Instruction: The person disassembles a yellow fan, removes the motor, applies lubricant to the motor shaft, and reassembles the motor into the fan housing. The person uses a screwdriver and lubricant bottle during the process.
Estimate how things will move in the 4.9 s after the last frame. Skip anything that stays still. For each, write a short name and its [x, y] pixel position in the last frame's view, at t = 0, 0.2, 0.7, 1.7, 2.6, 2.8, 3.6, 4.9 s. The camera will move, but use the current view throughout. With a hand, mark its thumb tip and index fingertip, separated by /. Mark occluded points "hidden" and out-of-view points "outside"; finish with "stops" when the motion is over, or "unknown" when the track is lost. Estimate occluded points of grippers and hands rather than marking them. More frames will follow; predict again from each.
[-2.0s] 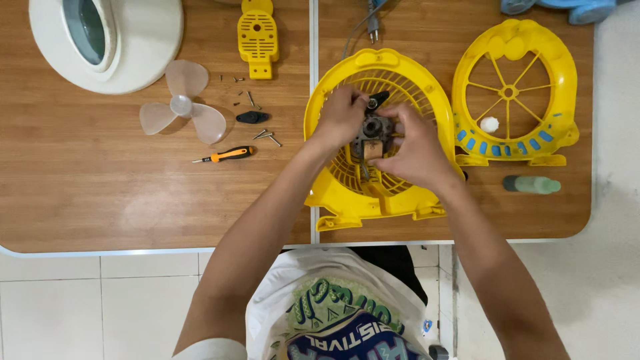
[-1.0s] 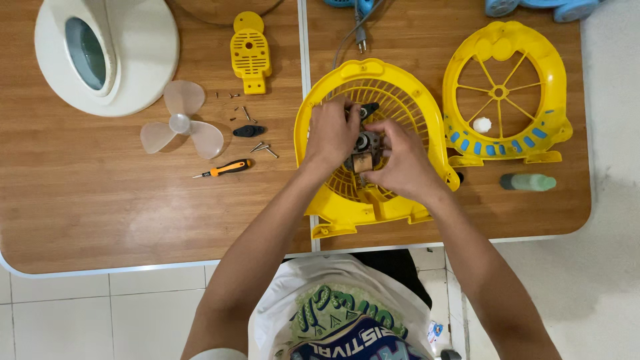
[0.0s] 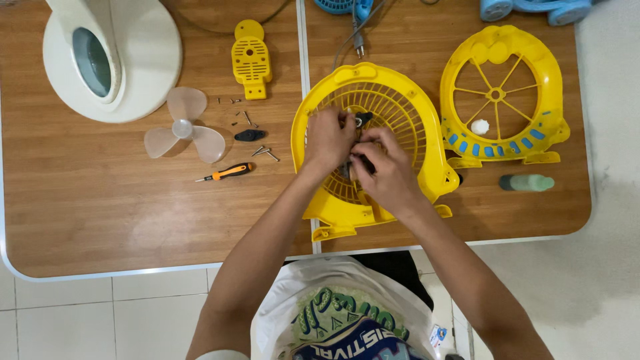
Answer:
right hand: [354, 160]/[357, 150] [354, 159]/[357, 151] [360, 155]/[365, 148] [365, 150]/[365, 145] [366, 150]/[368, 136] [368, 151]/[367, 141] [364, 157]/[360, 145] [365, 157]/[365, 150]

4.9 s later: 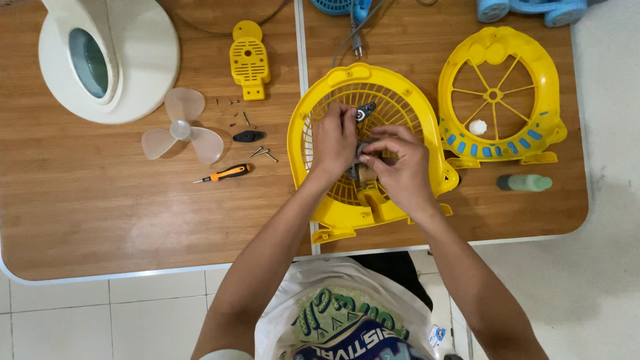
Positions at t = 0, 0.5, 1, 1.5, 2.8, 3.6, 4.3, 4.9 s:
small metal fan motor with copper coil: [363, 157] [363, 156] [365, 151] [365, 152] [371, 142] [374, 135] [364, 133] [359, 142]
black motor bearing bracket: [363, 112] [356, 111] [356, 108] [356, 126] [367, 129] [364, 120] hidden hidden
left hand: [352, 111]/[349, 113] [346, 109]/[345, 116] [346, 105]/[343, 108] [351, 126]/[353, 129] [359, 127]/[361, 129] [372, 140]/[368, 118] [360, 136]/[364, 126] [356, 140]/[361, 124]
right hand: [366, 159]/[366, 151] [370, 154]/[373, 136] [376, 147]/[378, 131] [373, 147]/[375, 132] [379, 147]/[392, 139] [385, 135]/[405, 134] [375, 135]/[386, 111] [382, 133]/[370, 126]

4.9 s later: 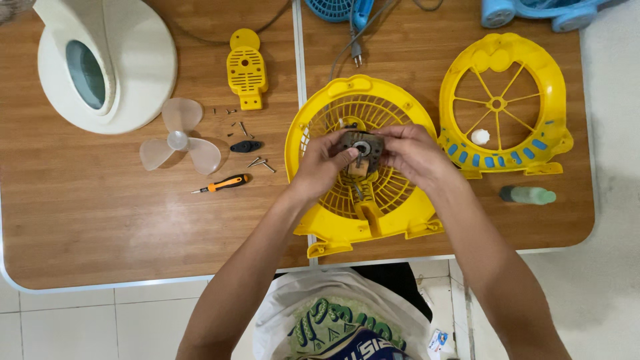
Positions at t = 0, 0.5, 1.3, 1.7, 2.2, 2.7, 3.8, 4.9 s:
left hand: [358, 151]/[363, 134] [358, 156]/[348, 127] [366, 157]/[368, 134] [364, 163]/[368, 138] [361, 164]/[365, 141] [361, 161]/[364, 138] [356, 152]/[357, 129] [352, 150]/[354, 129]
right hand: [384, 142]/[372, 135] [385, 134]/[381, 136] [386, 133]/[386, 132] [384, 136]/[383, 134] [382, 137]/[383, 139] [380, 143]/[377, 132] [365, 151]/[377, 126] [359, 151]/[369, 131]

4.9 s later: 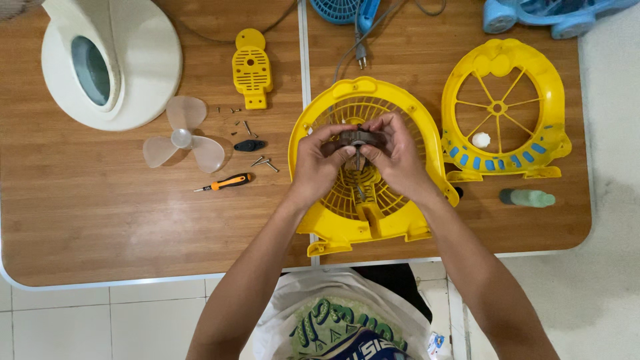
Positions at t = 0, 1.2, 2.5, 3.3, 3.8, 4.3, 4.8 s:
small metal fan motor with copper coil: [358, 142] [363, 149] [361, 159] stops
left hand: [355, 149]/[356, 128] [345, 142]/[353, 128] [345, 178]/[354, 143] [343, 184]/[343, 151] [341, 180]/[344, 155] [363, 183]/[348, 150] [361, 181]/[349, 152]
right hand: [361, 150]/[371, 131] [371, 140]/[367, 131] [368, 151]/[360, 139] [369, 155]/[372, 135] [369, 158]/[369, 138] [369, 155]/[360, 143] [372, 153]/[364, 144]

